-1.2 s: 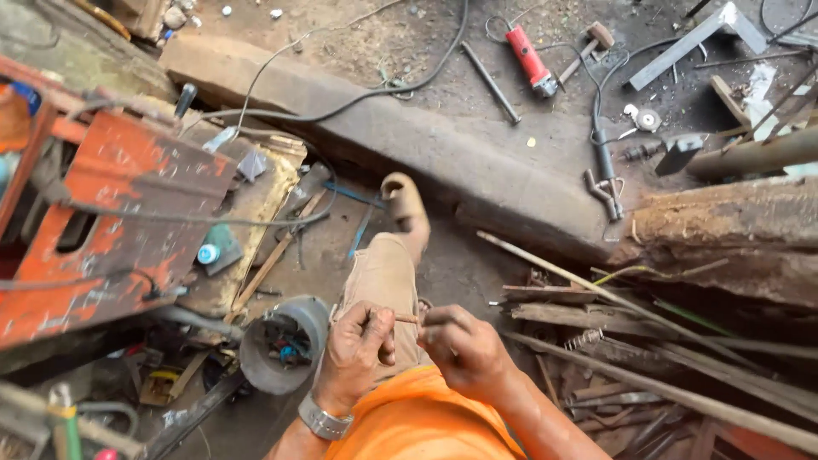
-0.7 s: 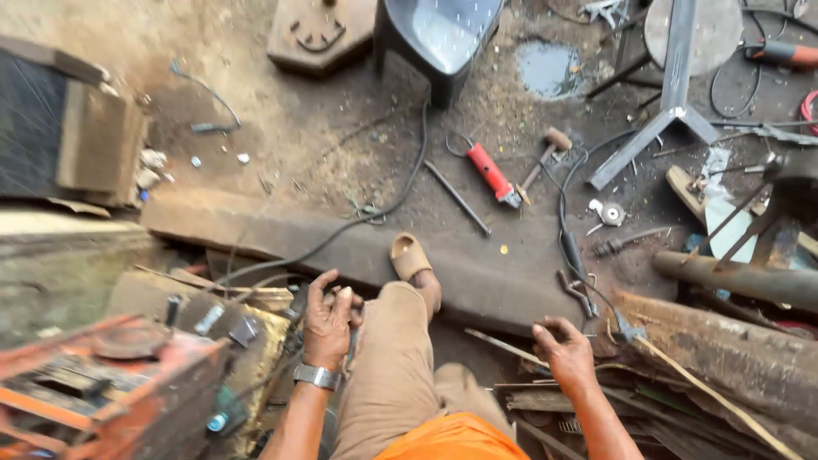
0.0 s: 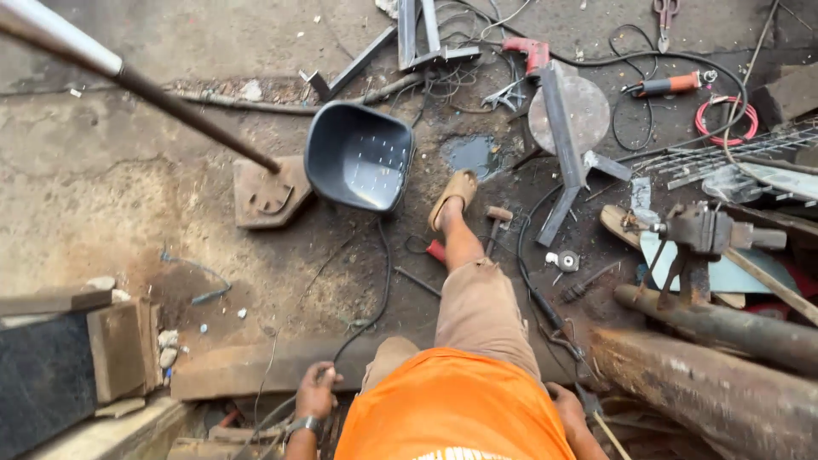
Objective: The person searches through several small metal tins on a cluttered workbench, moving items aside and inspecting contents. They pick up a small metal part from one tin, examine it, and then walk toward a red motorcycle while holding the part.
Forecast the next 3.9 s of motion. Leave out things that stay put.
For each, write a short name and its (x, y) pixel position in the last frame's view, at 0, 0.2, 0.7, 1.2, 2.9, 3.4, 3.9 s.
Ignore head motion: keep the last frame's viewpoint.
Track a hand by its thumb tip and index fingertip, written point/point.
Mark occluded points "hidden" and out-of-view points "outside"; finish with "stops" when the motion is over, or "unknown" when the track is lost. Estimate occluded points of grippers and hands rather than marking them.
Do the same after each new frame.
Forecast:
small rusty metal pin: (334, 376) (366, 294) (476, 21) outside hidden hidden hidden
left hand: (333, 374)/(333, 371) (339, 297)/(335, 289) outside outside outside unknown
right hand: (540, 400)/(539, 398) (552, 288)/(553, 291) (621, 70)/(618, 77) outside outside outside outside

